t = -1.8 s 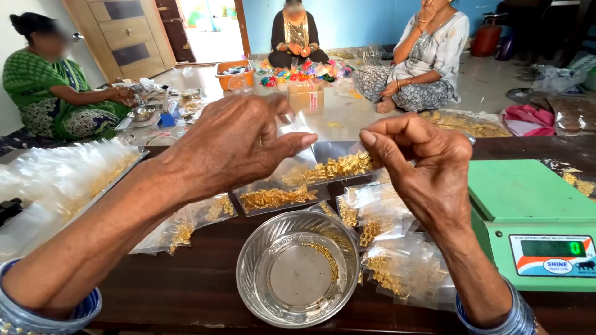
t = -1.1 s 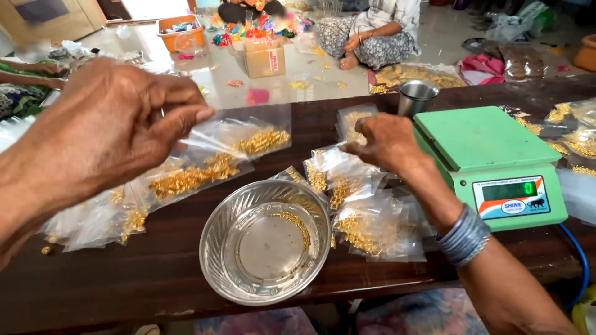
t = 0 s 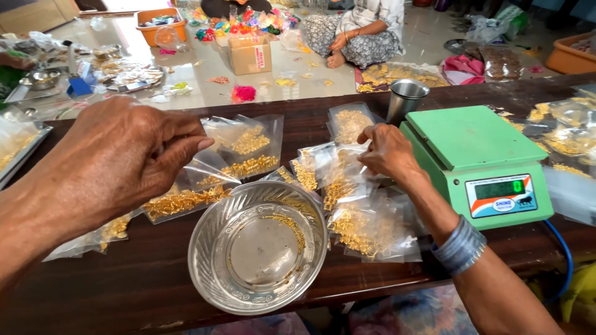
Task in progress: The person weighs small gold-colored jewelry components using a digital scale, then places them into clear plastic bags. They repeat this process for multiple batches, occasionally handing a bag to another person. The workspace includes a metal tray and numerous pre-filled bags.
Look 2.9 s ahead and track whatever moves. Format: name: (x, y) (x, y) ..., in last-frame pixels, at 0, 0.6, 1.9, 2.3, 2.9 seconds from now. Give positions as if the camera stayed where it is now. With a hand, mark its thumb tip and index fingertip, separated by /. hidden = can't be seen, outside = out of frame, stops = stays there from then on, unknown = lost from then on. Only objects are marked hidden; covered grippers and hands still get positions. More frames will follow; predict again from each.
pair of clear bags of small gold pieces: (210, 181) (228, 190) (264, 214) (255, 215) (241, 226)
clear bag of gold oval rings: (341, 180) (369, 162) (386, 181) (392, 177) (442, 132)
left hand: (197, 144)/(196, 131) (224, 154)/(200, 160) (263, 172)/(253, 192) (272, 172)/(255, 192) (248, 195)/(238, 191)
right hand: (359, 157)/(361, 141) (399, 147)/(392, 119) (421, 154)/(406, 144) (418, 148)/(410, 141) (465, 106)/(459, 97)

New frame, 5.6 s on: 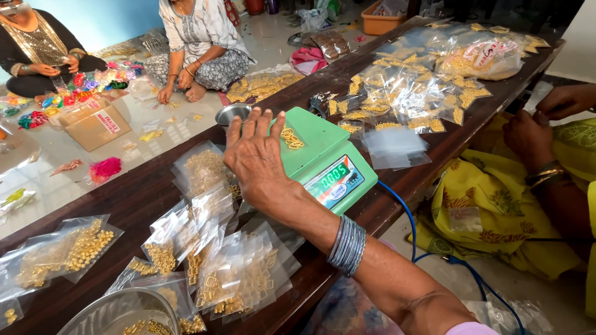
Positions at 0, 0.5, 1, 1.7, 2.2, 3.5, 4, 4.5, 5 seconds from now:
clear bag of gold oval rings: (292, 138) (292, 138) (292, 142) (244, 162) outside outside outside hidden hidden
clear bag of chunky gold rectangular links: hidden hidden hidden hidden hidden hidden hidden (211, 246) (198, 254)
right hand: (255, 163)/(241, 115) (255, 176)/(253, 125) (261, 181)/(258, 144) (248, 173)/(230, 160) outside (223, 245)/(216, 235) (210, 251)/(214, 239) (216, 216)/(217, 216) (217, 241)/(219, 219)

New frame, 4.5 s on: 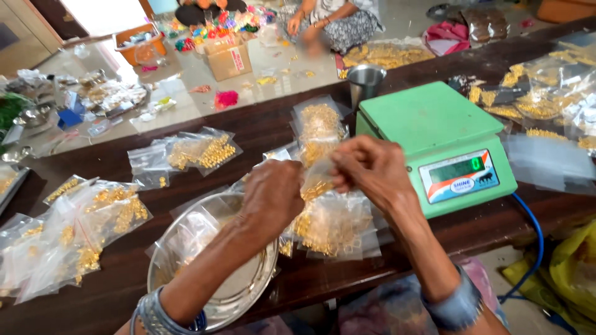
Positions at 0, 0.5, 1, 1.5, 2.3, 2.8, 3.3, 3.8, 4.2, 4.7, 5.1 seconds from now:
clear bag of chunky gold rectangular links: (317, 182) (306, 184) (313, 131) (414, 109) (389, 126) (389, 126) (389, 126) (389, 126) (389, 126) (389, 126) (379, 123)
clear bag of gold diamond-shaped frames: (319, 188) (314, 189) (334, 207) (377, 241) (382, 238) (381, 238) (384, 237) (384, 238) (386, 239) (393, 232) (441, 198)
left hand: (286, 193)/(294, 188) (291, 168)/(285, 171) (291, 117)/(285, 118) (400, 100)/(391, 101) (347, 92)/(326, 122) (353, 89)/(329, 118) (363, 91)/(334, 121) (366, 96)/(336, 124) (370, 98)/(342, 126) (363, 112)/(349, 126) (353, 110)/(350, 107)
right hand: (337, 155)/(336, 156) (328, 177)/(334, 161) (366, 191)/(364, 192) (406, 230)/(402, 224) (412, 234)/(409, 228) (415, 234)/(410, 227) (419, 234)/(415, 225) (419, 234)/(415, 226) (422, 236)/(417, 226) (426, 229)/(423, 222) (479, 186)/(478, 180)

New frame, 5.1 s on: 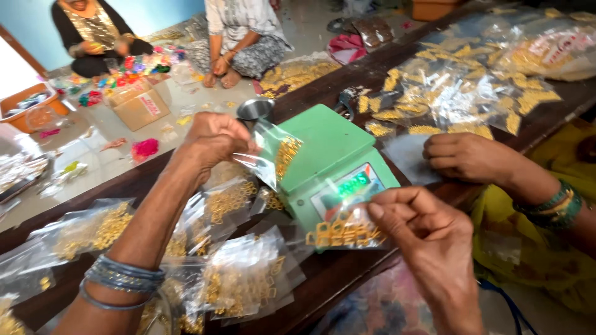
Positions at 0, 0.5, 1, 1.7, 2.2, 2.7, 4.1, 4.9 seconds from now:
clear bag of chunky gold rectangular links: (279, 155) (204, 184) (203, 199) (227, 195) (238, 189) (237, 192) (249, 256) (246, 237)
clear bag of gold diamond-shaped frames: (345, 230) (310, 132) (298, 147) (299, 152) stops
left hand: (250, 146)/(247, 144) (162, 167)/(183, 163) (167, 189)/(180, 183) (205, 158)/(205, 174) (210, 170)/(216, 169) (193, 181)/(214, 171) (209, 222)/(228, 197) (173, 244)/(186, 212)
right hand: (375, 209)/(374, 202) (328, 121)/(326, 112) (284, 182)/(276, 163) (256, 307)/(253, 287) (262, 323)/(257, 304) (274, 327)/(266, 306) (305, 241)/(292, 240) (309, 220)/(303, 214)

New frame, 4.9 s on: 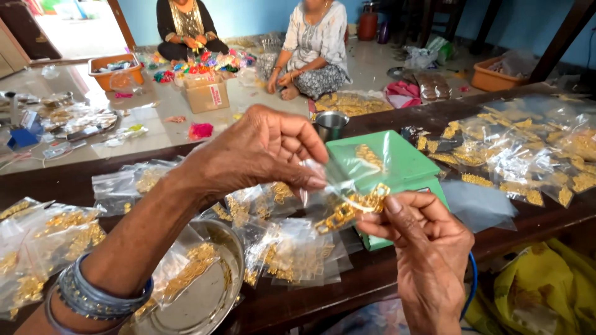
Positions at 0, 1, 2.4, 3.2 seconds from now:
clear bag of chunky gold rectangular links: (350, 200) (306, 214) (331, 210) (534, 209)
left hand: (320, 182)/(321, 167) (294, 199)/(297, 196) (327, 199)/(329, 193) (357, 133)/(324, 158)
right hand: (396, 203)/(389, 199) (345, 217)/(340, 207) (348, 195)/(343, 186) (593, 241)/(578, 226)

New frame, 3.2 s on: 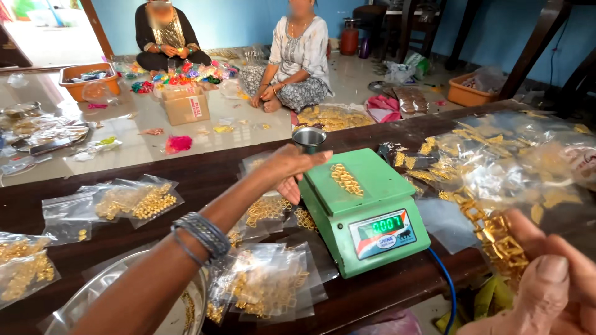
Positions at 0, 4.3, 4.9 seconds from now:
clear bag of chunky gold rectangular links: (494, 237) (430, 242) (392, 255)
clear bag of gold diamond-shaped frames: (345, 180) (269, 188) (292, 212)
left hand: (329, 152)/(298, 175) (275, 145)/(265, 150) (303, 177)/(299, 175)
right hand: (548, 273)/(535, 255) (466, 236)/(449, 224) (444, 245)/(425, 234)

